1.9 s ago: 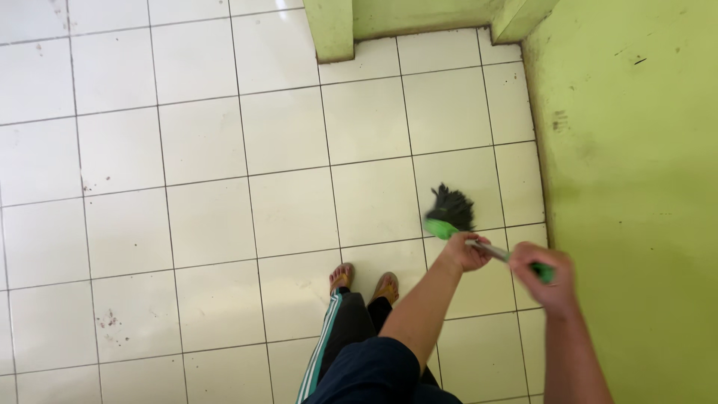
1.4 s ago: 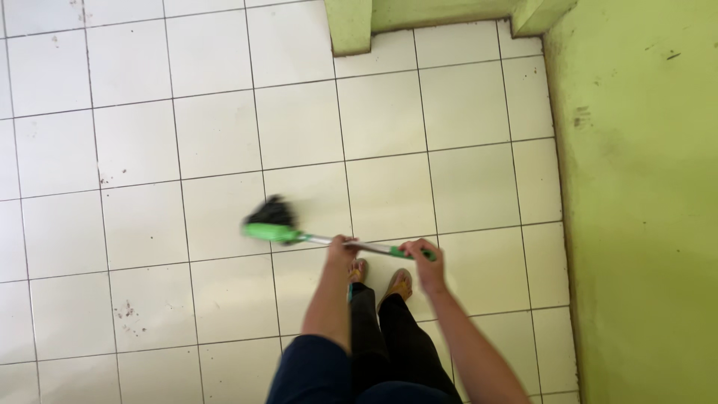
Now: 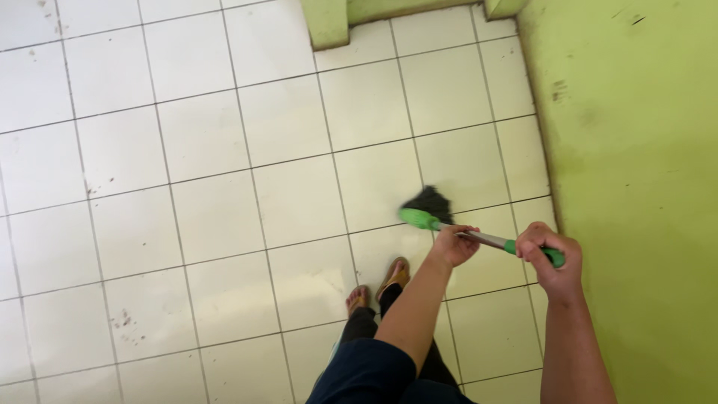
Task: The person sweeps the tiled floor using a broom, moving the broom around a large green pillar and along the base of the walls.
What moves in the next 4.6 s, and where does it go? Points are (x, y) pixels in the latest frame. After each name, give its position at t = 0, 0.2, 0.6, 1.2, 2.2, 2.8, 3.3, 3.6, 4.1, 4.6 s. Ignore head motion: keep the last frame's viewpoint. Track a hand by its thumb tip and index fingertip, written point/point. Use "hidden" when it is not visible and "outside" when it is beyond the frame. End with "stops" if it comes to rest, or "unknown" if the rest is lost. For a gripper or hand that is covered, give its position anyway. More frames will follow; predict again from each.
green-handled mop with dark strings: (469, 235) (408, 229) (326, 243) (491, 222) (359, 225) (521, 271) (552, 293) (510, 276) (364, 232) (494, 321)
left hand: (463, 223)/(466, 227) (409, 221)/(415, 223) (351, 235)/(358, 238) (503, 236)/(504, 241) (386, 217)/(389, 221) (530, 289)/(530, 300) (552, 296)/(552, 295) (492, 266)/(501, 272) (381, 242)/(385, 253) (490, 337)/(493, 345)
right hand: (516, 243)/(522, 255) (470, 225)/(472, 234) (432, 228)/(432, 244) (542, 264)/(555, 277) (461, 223)/(464, 226) (660, 341)/(638, 351) (599, 310)/(610, 320) (587, 296)/(586, 306) (458, 289)/(451, 295) (520, 401)/outside

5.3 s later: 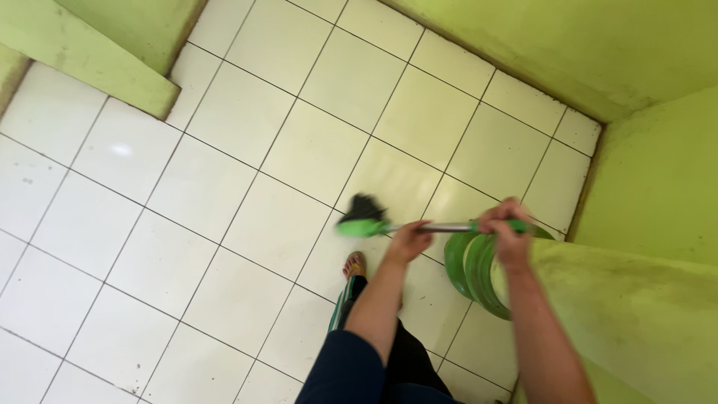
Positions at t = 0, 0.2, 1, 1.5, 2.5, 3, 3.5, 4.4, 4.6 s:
green-handled mop with dark strings: (429, 227) (328, 258) (477, 228) (468, 237) (447, 216) (479, 251) (339, 242) (454, 248) (459, 249)
left hand: (424, 217)/(428, 221) (355, 240)/(360, 240) (491, 235)/(493, 243) (461, 226)/(467, 229) (469, 216)/(475, 223) (479, 234)/(483, 239) (360, 231)/(367, 233) (477, 244)/(484, 250) (480, 239)/(482, 244)
right hand: (491, 223)/(498, 219) (421, 229)/(423, 235) (493, 278)/(503, 279) (529, 255)/(537, 253) (516, 263)/(523, 275) (521, 269)/(530, 263) (430, 249)/(424, 262) (512, 259)/(518, 281) (491, 272)/(504, 287)

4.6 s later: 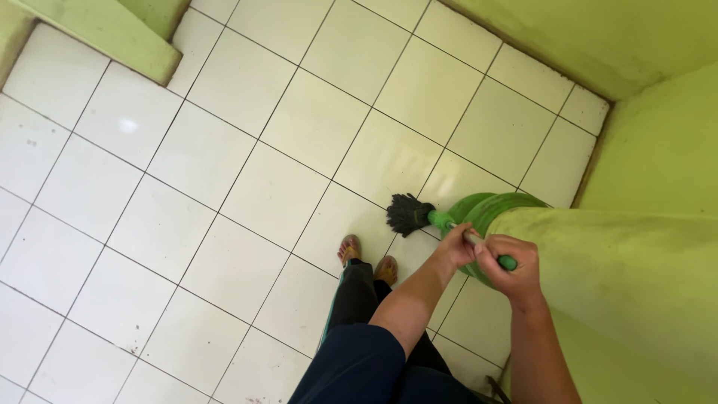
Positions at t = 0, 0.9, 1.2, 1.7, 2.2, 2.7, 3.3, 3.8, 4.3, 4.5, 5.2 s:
green-handled mop with dark strings: (451, 226) (298, 235) (323, 231) (424, 199) (386, 211) (434, 192) (360, 212) (323, 238) (430, 198) (430, 203) (314, 233)
left hand: (474, 216)/(475, 222) (320, 219)/(324, 219) (349, 220)/(358, 224) (444, 194)/(448, 198) (413, 203)/(416, 206) (453, 183)/(452, 191) (378, 200)/(383, 202) (347, 221)/(360, 221) (456, 198)/(461, 200) (450, 193)/(450, 195) (336, 214)/(343, 216)
right hand: (480, 246)/(492, 261) (372, 212)/(372, 218) (423, 205)/(426, 219) (483, 215)/(487, 232) (463, 216)/(465, 230) (442, 245)/(448, 245) (434, 207)/(430, 204) (426, 208)/(425, 220) (446, 237)/(454, 233) (457, 233)/(459, 233) (400, 209)/(400, 219)

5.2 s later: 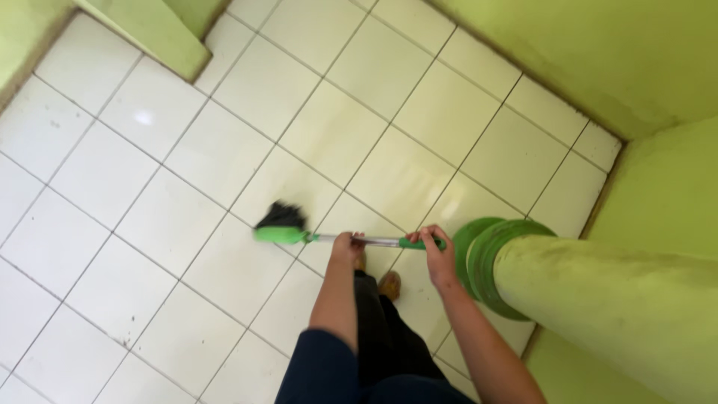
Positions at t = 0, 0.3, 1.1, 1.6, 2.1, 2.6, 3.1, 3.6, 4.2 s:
green-handled mop with dark strings: (332, 238) (368, 232) (463, 280) (384, 270) (439, 339) outside outside (692, 295) (669, 334)
left hand: (353, 221)/(360, 224) (391, 228)/(403, 239) (470, 266)/(471, 270) (392, 257)/(397, 259) (453, 335)/(452, 345) (567, 399)/outside (665, 359)/(661, 366) (656, 301)/(652, 302) (612, 344)/(610, 342)
right hand: (425, 225)/(424, 234) (485, 236)/(483, 248) (515, 300)/(525, 304) (450, 307)/(453, 310) outside outside outside outside outside

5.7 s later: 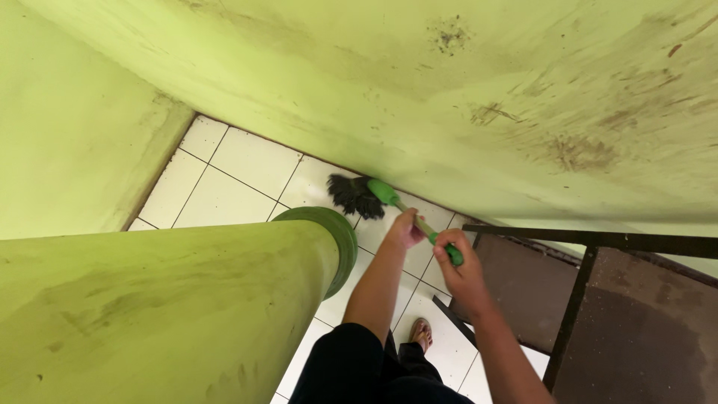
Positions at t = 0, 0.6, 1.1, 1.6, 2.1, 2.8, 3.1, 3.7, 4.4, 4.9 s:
green-handled mop with dark strings: (401, 206) (469, 238) (494, 266) (468, 271) (418, 341) outside (387, 395) (483, 330) outside (464, 367)
left hand: (417, 205)/(421, 210) (488, 248)/(484, 253) (504, 259)/(506, 261) (480, 255)/(483, 259) (423, 309)/(427, 313) (358, 382)/(365, 379) (405, 354)/(413, 348) (498, 292)/(500, 292) (380, 390)/(387, 386) (478, 324)/(485, 327)
right hand: (437, 249)/(441, 247) (495, 280)/(513, 271) (527, 294)/(543, 291) (533, 317)/(553, 316) outside/(473, 403) (396, 402)/(406, 402) (468, 399)/(472, 403) outside outside outside

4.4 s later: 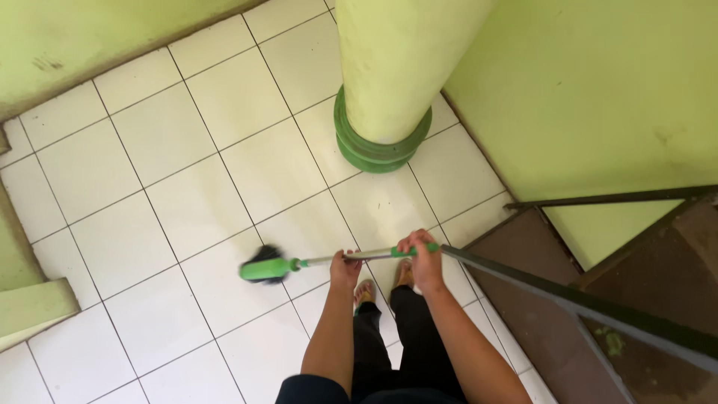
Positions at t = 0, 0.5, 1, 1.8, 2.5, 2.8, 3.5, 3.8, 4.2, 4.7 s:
green-handled mop with dark strings: (328, 259) (448, 227) (505, 230) (338, 285) (490, 223) (496, 211) (326, 284) (347, 281) (449, 237) (458, 239)
left hand: (348, 243)/(355, 243) (465, 225)/(469, 231) (512, 234)/(512, 236) (355, 262)/(364, 261) (498, 214)/(500, 223) (511, 206)/(509, 212) (343, 262)/(350, 262) (374, 264)/(377, 260) (464, 229)/(465, 231) (472, 231)/(473, 233)
right hand: (411, 239)/(413, 243) (518, 256)/(523, 265) (532, 264)/(542, 263) (419, 246)/(421, 254) (526, 258)/(528, 269) (565, 249)/(565, 252) (402, 264)/(403, 270) (456, 266)/(453, 277) (524, 280)/(534, 300) (545, 284)/(550, 302)

